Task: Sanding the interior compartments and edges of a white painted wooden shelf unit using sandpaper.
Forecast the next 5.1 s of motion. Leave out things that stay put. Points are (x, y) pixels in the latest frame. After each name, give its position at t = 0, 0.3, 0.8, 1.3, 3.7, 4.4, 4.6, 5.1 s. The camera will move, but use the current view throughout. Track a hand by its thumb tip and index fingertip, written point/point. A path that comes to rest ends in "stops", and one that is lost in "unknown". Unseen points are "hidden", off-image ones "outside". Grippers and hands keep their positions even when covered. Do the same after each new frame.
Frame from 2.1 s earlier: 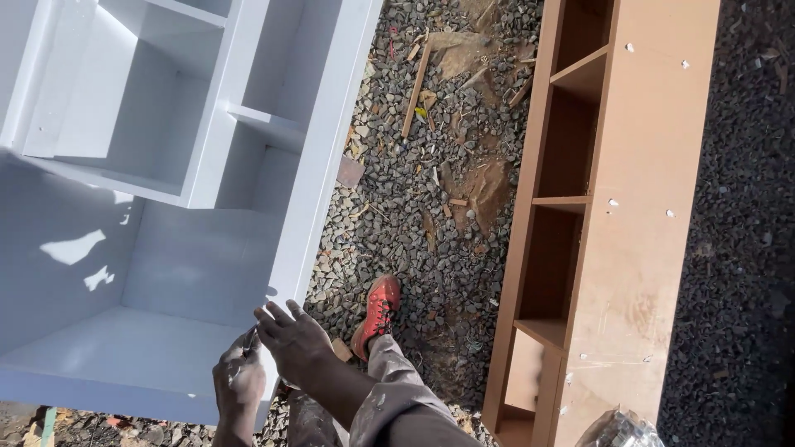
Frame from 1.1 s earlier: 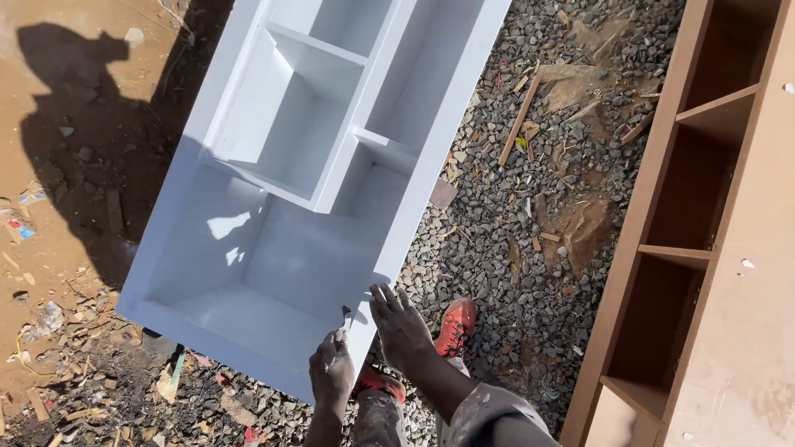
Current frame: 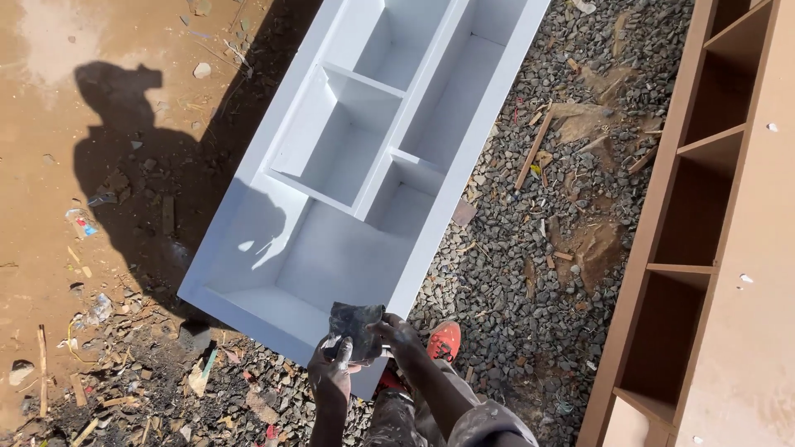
dark worn sandpaper sheet: (355, 330) (336, 350) (286, 347) (87, 312) (243, 178) (248, 188) (230, 161) (263, 156)
left hand: (336, 367)/(339, 338) (309, 357)/(317, 349) (279, 346)/(284, 349) (68, 318)/(92, 303) (234, 160)/(228, 157) (237, 179)/(240, 180) (216, 150)/(210, 144) (234, 166)/(247, 162)
right hand: (370, 327)/(368, 333) (353, 337)/(350, 331) (282, 332)/(283, 326) (98, 321)/(125, 287) (206, 158)/(206, 159) (194, 190)/(200, 194) (199, 179)/(201, 179) (250, 171)/(257, 165)

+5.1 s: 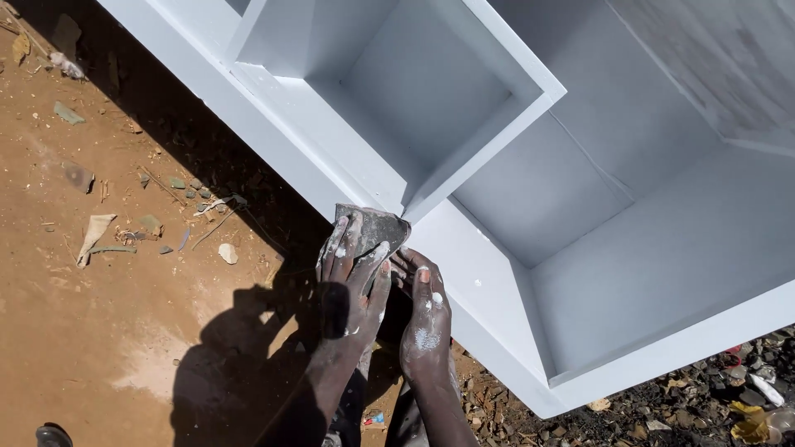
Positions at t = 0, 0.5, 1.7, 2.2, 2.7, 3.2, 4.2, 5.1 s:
dark worn sandpaper sheet: (373, 231) (157, 37) (458, 305) (416, 320) (463, 253) (456, 259) (469, 268) (478, 272)
left hand: (379, 279)/(376, 258) (210, 90)/(189, 68) (428, 296)/(409, 283) (425, 319)/(406, 294) (464, 255)/(462, 242) (450, 269)/(446, 259) (460, 275)/(457, 266) (471, 271)/(467, 270)
right hand: (420, 271)/(402, 251) (296, 188)/(305, 154) (470, 372)/(488, 336) (413, 362)/(422, 365) (497, 264)/(488, 256) (510, 260)/(486, 252) (528, 251)/(497, 251) (534, 262)/(501, 255)

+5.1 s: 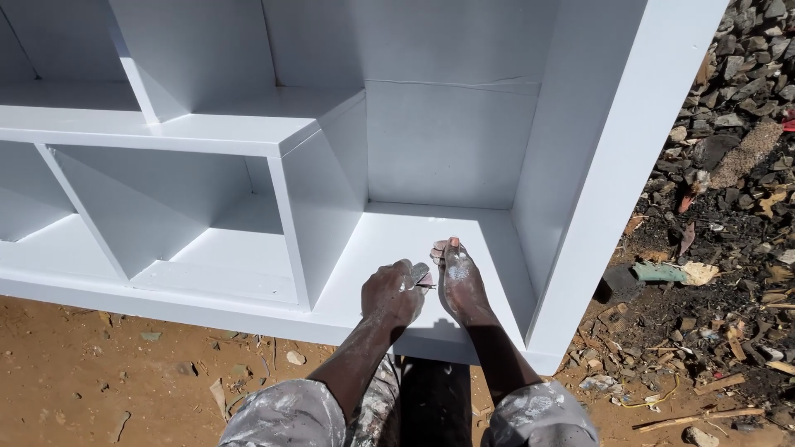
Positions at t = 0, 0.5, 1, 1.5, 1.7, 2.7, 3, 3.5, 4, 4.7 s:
dark worn sandpaper sheet: (424, 278) (427, 251) (416, 281) (420, 263) (424, 266) (420, 267) (422, 271) (417, 275) (416, 212) (431, 215)
left hand: (413, 285)/(414, 282) (412, 256)/(414, 250) (407, 282)/(405, 277) (409, 267)/(408, 261) (409, 273)/(412, 264) (414, 279)/(413, 272) (415, 285)/(412, 279) (403, 283)/(405, 273) (410, 223)/(408, 223) (423, 222)/(422, 232)
right hand: (459, 237)/(437, 247) (466, 234)/(439, 242) (459, 232)/(435, 241) (461, 237)/(436, 246) (457, 234)/(433, 243) (451, 232)/(428, 242) (450, 237)/(428, 247) (464, 229)/(435, 241) (494, 221)/(474, 221) (464, 198)/(450, 205)

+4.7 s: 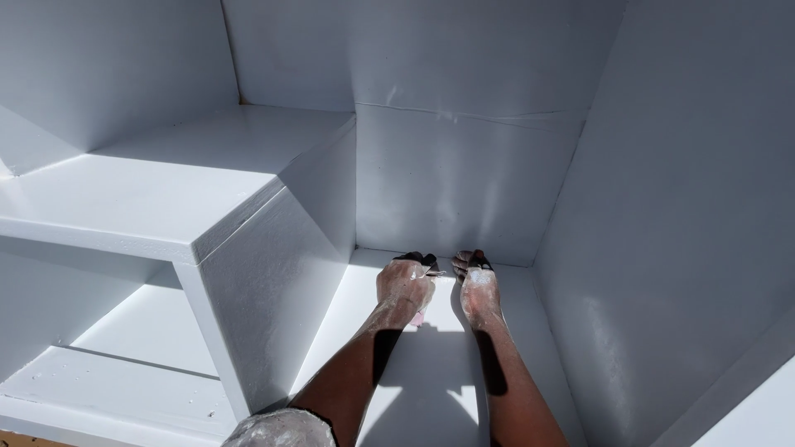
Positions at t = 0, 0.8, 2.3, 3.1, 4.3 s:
dark worn sandpaper sheet: (429, 269) (422, 264) (435, 274) (442, 266) (415, 332)
left hand: (419, 279)/(418, 290) (423, 254)/(412, 270) (426, 279)/(420, 285) (441, 273)/(438, 278) (419, 305)/(419, 292)
right hand: (470, 252)/(452, 257) (464, 255)/(446, 258) (482, 252)/(456, 250) (499, 259)/(474, 252) (489, 258)/(467, 253)

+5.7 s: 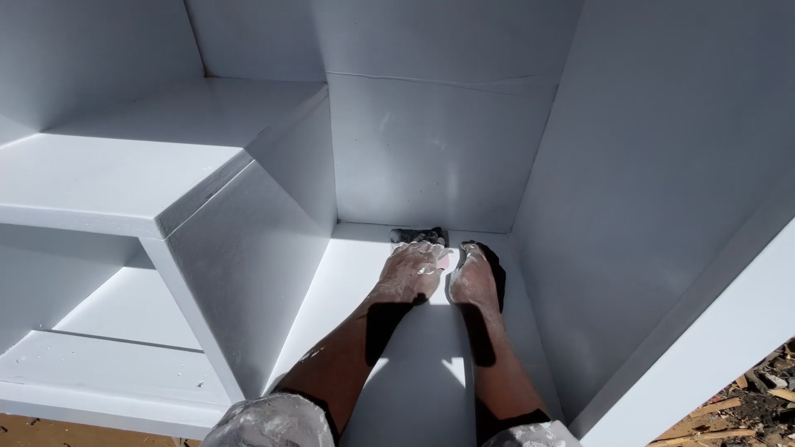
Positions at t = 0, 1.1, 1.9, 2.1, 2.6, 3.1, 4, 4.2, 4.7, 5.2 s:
dark worn sandpaper sheet: (422, 243) (413, 245) (418, 246) (396, 274) (437, 219) (380, 199) (409, 241) (407, 258) (414, 222) (376, 222)
left hand: (444, 274)/(441, 259) (440, 275)/(431, 252) (445, 279)/(434, 265) (431, 295)/(417, 284) (405, 218)/(392, 194) (376, 216)/(377, 227) (436, 270)/(436, 269) (419, 270)/(426, 270) (413, 230)/(406, 222) (388, 241)/(381, 236)
right hand: (462, 271)/(462, 249) (450, 260)/(456, 248) (446, 269)/(450, 252) (452, 261)/(450, 248) (472, 219)/(472, 223) (463, 259)/(454, 243) (450, 257)/(445, 245) (441, 252)/(440, 235) (443, 224)/(448, 224) (457, 254)/(449, 237)

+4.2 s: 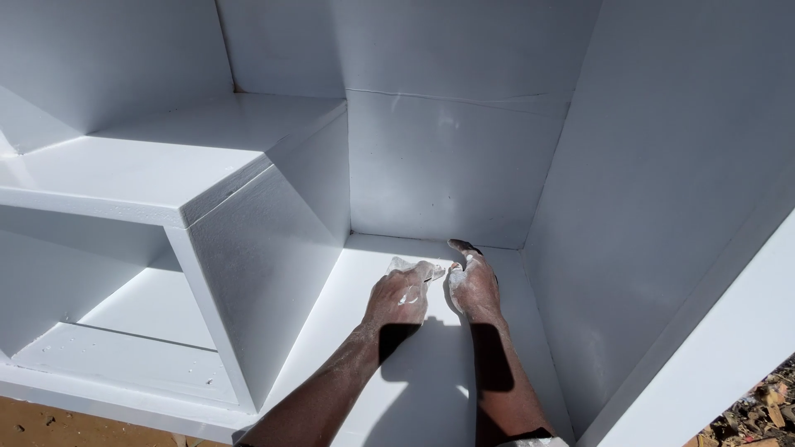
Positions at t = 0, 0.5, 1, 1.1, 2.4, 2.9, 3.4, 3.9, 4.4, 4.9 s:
dark worn sandpaper sheet: (414, 268) (422, 232) (384, 233) (394, 239) (430, 255) (427, 250) (428, 246) (433, 250) (389, 235) (414, 241)
left hand: (425, 281)/(433, 281) (419, 237)/(413, 231) (396, 251)/(389, 247) (403, 249)/(398, 245) (430, 256)/(425, 259) (430, 257)/(422, 257) (430, 252)/(425, 257) (430, 261)/(427, 262) (403, 228)/(391, 229) (419, 249)/(414, 254)
right hand: (448, 263)/(448, 246) (451, 235)/(456, 236) (465, 266)/(457, 249) (478, 266)/(470, 241) (457, 272)/(455, 256) (456, 271)/(454, 257) (458, 268)/(455, 253) (457, 268)/(456, 252) (446, 265)/(445, 253) (443, 267)/(441, 254)

